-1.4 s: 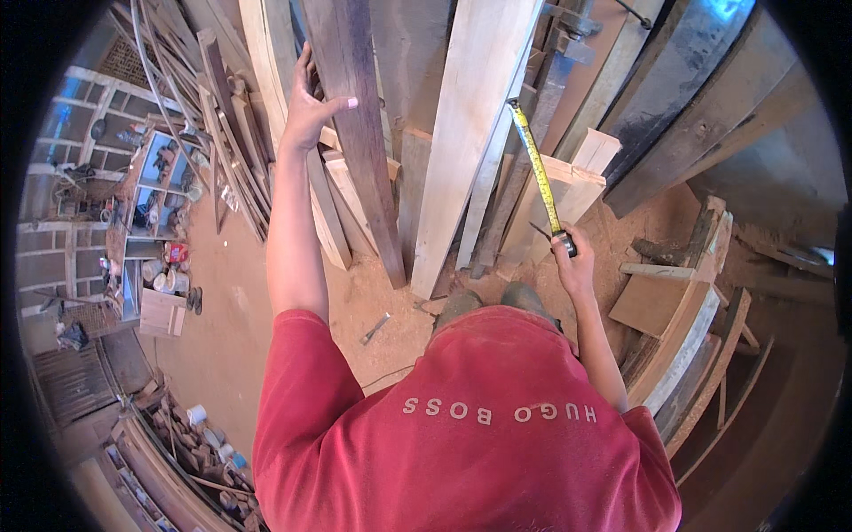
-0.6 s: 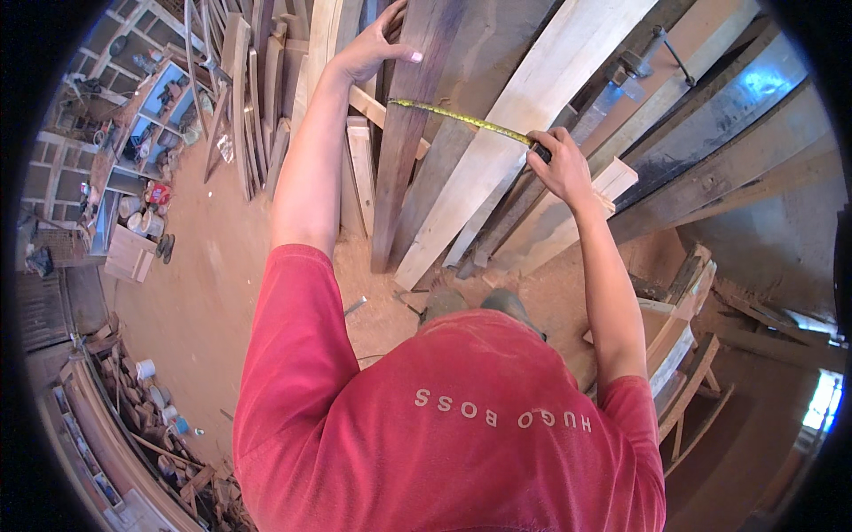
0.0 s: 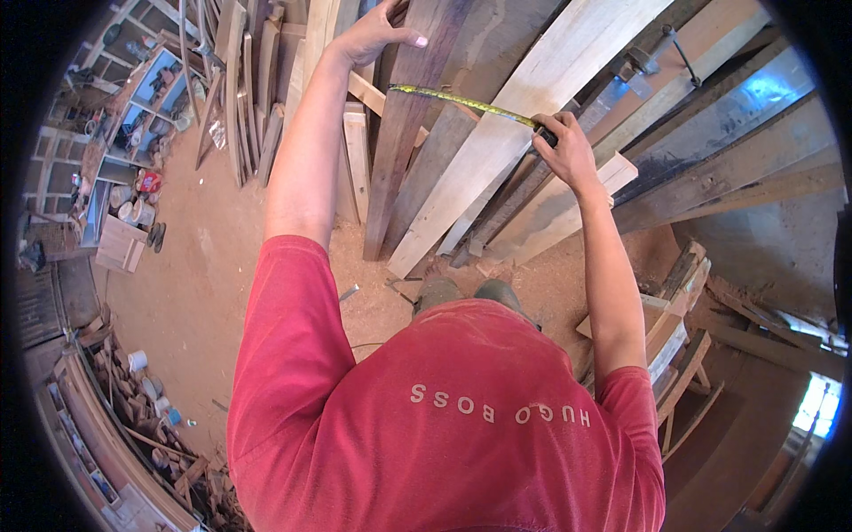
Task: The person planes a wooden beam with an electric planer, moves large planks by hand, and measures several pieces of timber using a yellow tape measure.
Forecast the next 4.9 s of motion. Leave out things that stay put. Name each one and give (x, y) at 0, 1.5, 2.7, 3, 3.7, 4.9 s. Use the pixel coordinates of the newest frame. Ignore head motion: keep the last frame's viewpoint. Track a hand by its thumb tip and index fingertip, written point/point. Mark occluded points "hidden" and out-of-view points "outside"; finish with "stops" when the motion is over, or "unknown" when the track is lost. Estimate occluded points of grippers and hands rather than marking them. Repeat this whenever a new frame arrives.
yellow tape measure with black case: (546, 133) (509, 168) (483, 195) (489, 189) (493, 184) (608, 61)
dark purplish-brown timber plank: (418, 66) (414, 80) (409, 89) (408, 94) (411, 95) outside
right hand: (538, 137)/(537, 118) (505, 174)/(505, 158) (479, 200)/(478, 185) (484, 195)/(484, 180) (486, 190)/(485, 174) (595, 64)/(595, 47)

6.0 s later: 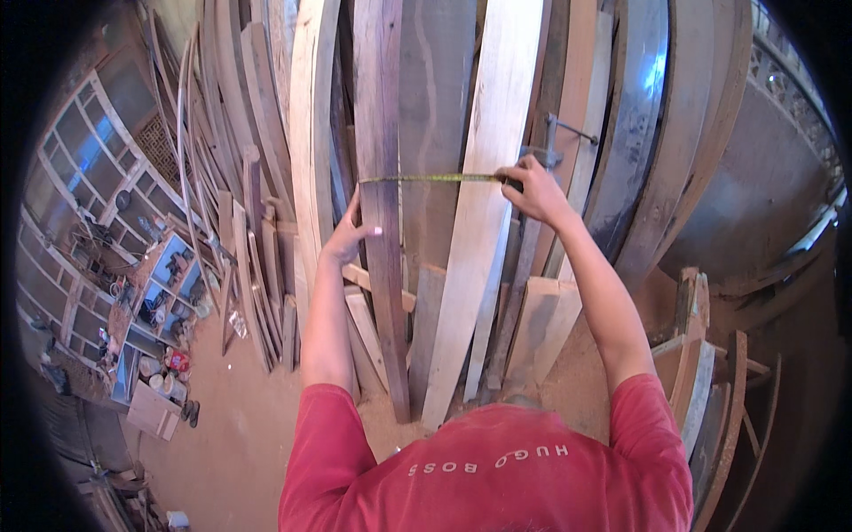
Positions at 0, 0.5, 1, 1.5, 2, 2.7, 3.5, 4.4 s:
yellow tape measure with black case: (513, 181) (513, 190) (511, 182) (509, 179) (511, 177) outside outside outside
dark purplish-brown timber plank: (379, 180) (380, 190) (379, 187) (379, 188) (379, 186) (373, 105) stops
left hand: (380, 233)/(365, 190) (379, 237)/(365, 193) (380, 237)/(366, 193) (380, 236)/(365, 194) (380, 237)/(365, 197) (406, 236)/(355, 225) (399, 237)/(357, 225) (398, 238)/(356, 225)
right hand: (507, 188)/(501, 174) (506, 194)/(500, 181) (504, 187)/(497, 181) (504, 183)/(496, 178) (503, 183)/(496, 176) outside outside outside

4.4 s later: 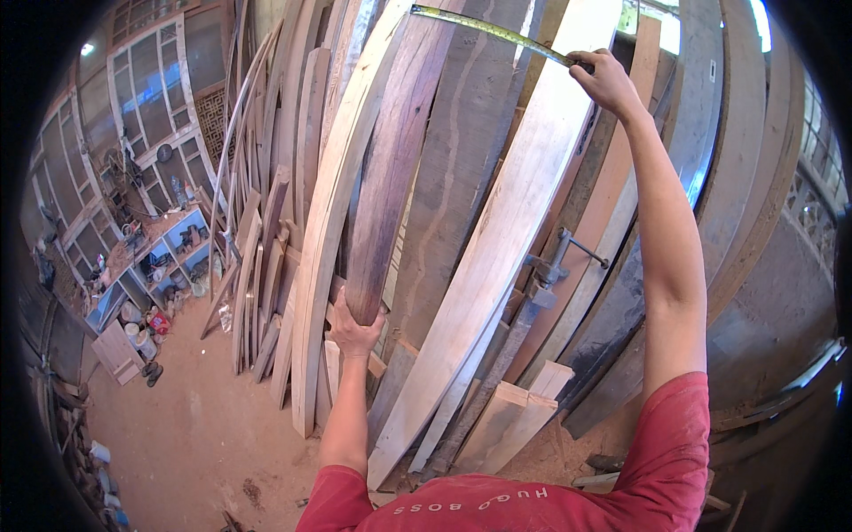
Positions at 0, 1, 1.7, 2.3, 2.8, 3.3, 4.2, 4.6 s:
yellow tape measure with black case: (582, 64) (515, 472) (534, 507) (549, 507) outside outside outside outside
dark purplish-brown timber plank: (387, 180) (355, 229) (372, 267) (389, 292) stops
long pinkish beam with a weathered grey face: (636, 528) (636, 528) (636, 528) (636, 528) (636, 528) (636, 528) (636, 528) outside
left hand: (378, 311)/(341, 287) (369, 312)/(326, 294) (392, 314)/(343, 298) (381, 389)/(360, 374) (449, 447)/(440, 450) (386, 519)/(385, 515) outside unknown
right hand: (573, 67)/(570, 56) (511, 470)/(519, 450) (534, 499)/(534, 503) (546, 498)/(546, 503) (537, 531)/outside outside outside outside

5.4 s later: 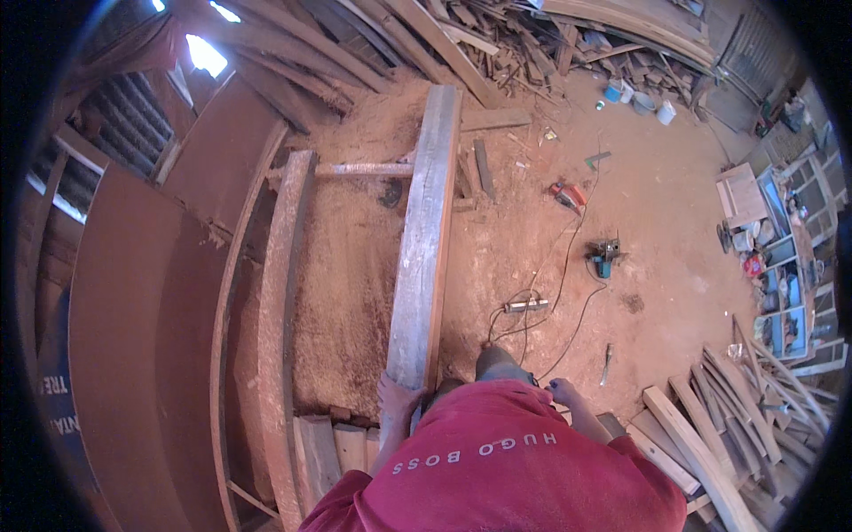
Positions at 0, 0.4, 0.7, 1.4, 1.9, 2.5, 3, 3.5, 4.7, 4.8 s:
yellow tape measure with black case: (550, 390) (566, 391) (581, 385) (554, 374) (560, 380) (439, 245) (303, 289) (269, 315) stops
long pinkish beam with a weathered grey face: (419, 273) (408, 274) (415, 282) (424, 291) (425, 307) (424, 355) (435, 403) (431, 425) (445, 392) (450, 397)
left hand: (424, 390)/(381, 373) (406, 368)/(364, 352) (421, 363)/(381, 356) (430, 367)/(395, 349) (430, 416)/(394, 395) (407, 450)/(402, 470) (396, 446)/(423, 459) (396, 445)/(436, 461) (428, 448)/(438, 449) (432, 456)/(439, 448)
right hand: (543, 389)/(550, 390) (561, 392)/(567, 390) (574, 385)/(582, 385) (546, 378)/(552, 372) (554, 380)/(557, 374) (437, 238)/(430, 232) (311, 294)/(294, 277) (280, 317)/(261, 312) (463, 305)/(419, 307) (470, 305)/(422, 309)

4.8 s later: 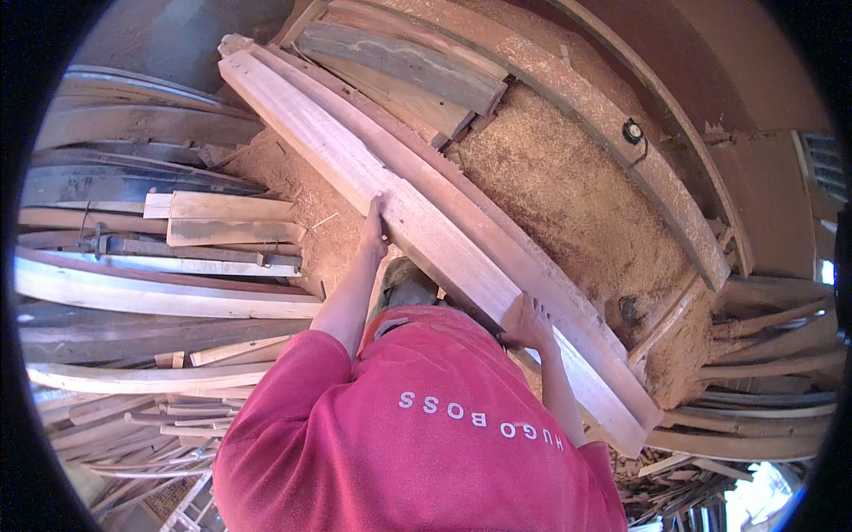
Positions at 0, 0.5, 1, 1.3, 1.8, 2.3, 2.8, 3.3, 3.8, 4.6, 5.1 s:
long pinkish beam with a weathered grey face: (433, 246) (408, 261) (349, 213) (262, 167) (252, 78) (533, 250) (517, 317) (524, 310) (516, 276) (431, 191) (405, 188)
left hand: (384, 197)/(388, 202) (325, 221)/(357, 204) (206, 201)/(251, 154) (142, 210)/(188, 144) (52, 221)/(135, 71) (320, 233)/(324, 193) (337, 229)/(364, 202) (358, 220)/(411, 195) (402, 206)/(425, 184) (382, 162)/(411, 149) (317, 120)/(341, 104)
right hand: (501, 338)/(531, 291) (488, 358)/(512, 341) (439, 342)/(465, 343) (329, 327)/(380, 257) (253, 300)/(339, 186) (499, 379)/(520, 335) (522, 351)/(516, 348) (532, 324)/(514, 342) (553, 311)/(567, 345) (516, 302)/(542, 275) (445, 237)/(472, 209)

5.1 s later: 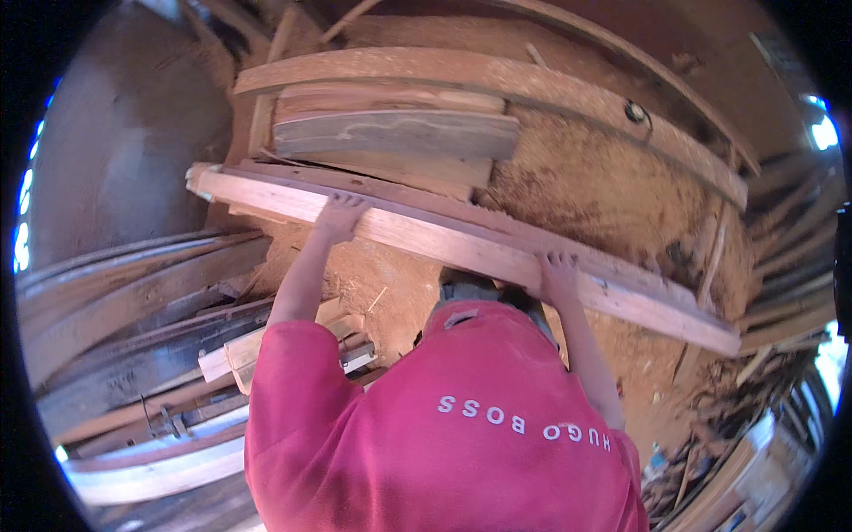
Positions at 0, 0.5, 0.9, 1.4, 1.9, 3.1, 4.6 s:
long pinkish beam with a weathered grey face: (453, 246) (553, 266) (614, 271) (603, 294) (603, 294) (603, 294) hidden
left hand: (349, 228)/(365, 202) (539, 282)/(551, 236) (632, 320)/(653, 290) (644, 265)/(640, 234) (643, 122)/(633, 116) (668, 359)/(669, 350) (690, 430)/(689, 425)
right hand: (528, 286)/(540, 253) (591, 339)/(597, 333) (594, 402)/(585, 400) (543, 414)/(538, 415) (635, 422)/(631, 425) (618, 442)/(610, 440) (633, 489)/(630, 488)

